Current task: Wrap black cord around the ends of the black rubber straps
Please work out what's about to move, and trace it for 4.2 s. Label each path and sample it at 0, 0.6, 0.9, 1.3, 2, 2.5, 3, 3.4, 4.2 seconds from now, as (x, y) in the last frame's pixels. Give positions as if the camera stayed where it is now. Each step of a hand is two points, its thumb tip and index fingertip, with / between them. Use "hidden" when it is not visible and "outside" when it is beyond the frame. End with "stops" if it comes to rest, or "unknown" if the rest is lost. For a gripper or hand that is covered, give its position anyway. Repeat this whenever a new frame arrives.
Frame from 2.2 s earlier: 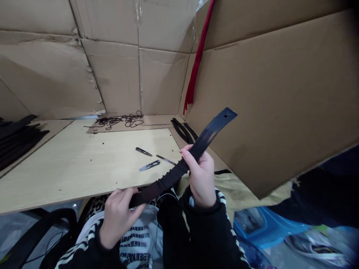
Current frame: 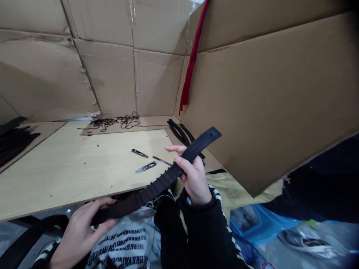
black rubber strap: (154, 190) (145, 175) (150, 200) (142, 182) (142, 199) (131, 180) (136, 197) (131, 182) (140, 194)
black cord: (159, 185) (155, 170) (160, 192) (153, 177) (159, 186) (151, 169) (158, 180) (153, 169) (159, 176)
left hand: (113, 216)/(112, 204) (115, 208)/(107, 198) (110, 223)/(107, 209) (98, 211)/(97, 204) (107, 227)/(100, 209) (105, 209)/(100, 197) (107, 220)/(103, 208) (107, 211)/(102, 198) (104, 215)/(111, 220)
right hand: (174, 154)/(169, 151) (177, 150)/(174, 148) (179, 152)/(176, 151) (188, 151)/(181, 154) (184, 149)/(180, 152) (182, 147)/(180, 151) (185, 144)/(183, 147) (184, 146)/(184, 148) (183, 146)/(182, 150)

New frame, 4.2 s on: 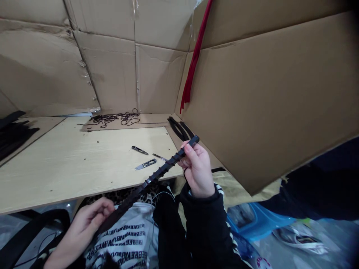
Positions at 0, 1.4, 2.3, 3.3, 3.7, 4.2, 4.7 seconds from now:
black rubber strap: (140, 190) (140, 177) (142, 185) (131, 172) (132, 174) (130, 173) (116, 170)
black cord: (160, 173) hidden hidden (136, 198) (134, 198) (135, 199) (140, 203)
left hand: (104, 210)/(111, 215) (113, 215)/(115, 205) (120, 199)/(133, 204) (134, 202)/(136, 200) (131, 193)/(137, 197) (127, 190)/(131, 194) (124, 192)/(125, 192)
right hand: (185, 143)/(183, 147) (130, 187)/(130, 175) (140, 209)/(130, 199) (134, 199)/(136, 201) (134, 200)/(136, 203) (137, 204)/(137, 205) (141, 205)/(140, 208)

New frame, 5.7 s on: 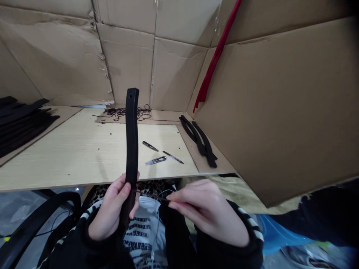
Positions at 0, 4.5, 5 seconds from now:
black rubber strap: (132, 164) (107, 171) (111, 178)
black cord: (164, 199) (153, 152) (153, 161)
left hand: (129, 177)/(139, 176) (91, 181)/(87, 178) (98, 186)/(92, 180)
right hand: (171, 204)/(167, 204) (165, 169)/(163, 182) (167, 166)/(167, 174)

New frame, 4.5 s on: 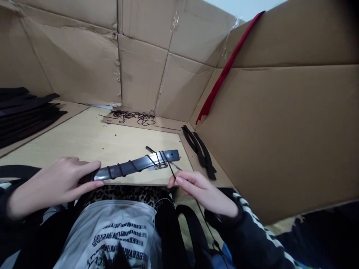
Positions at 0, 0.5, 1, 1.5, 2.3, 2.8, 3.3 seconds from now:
black rubber strap: (115, 172) (118, 178) (121, 190) (125, 191) (128, 191) stops
black cord: (163, 158) (162, 167) (168, 182) (172, 182) (172, 186) (168, 187) (165, 188)
left hand: (101, 180)/(95, 176) (106, 185)/(100, 179) (107, 197)/(102, 190) (110, 198)/(100, 191) unknown
right hand: (175, 176)/(170, 188) (177, 173)/(175, 181) (181, 177)/(182, 180) (188, 171)/(191, 180) (194, 195)/(192, 176) (207, 189)/(196, 168) (211, 187)/(180, 160)

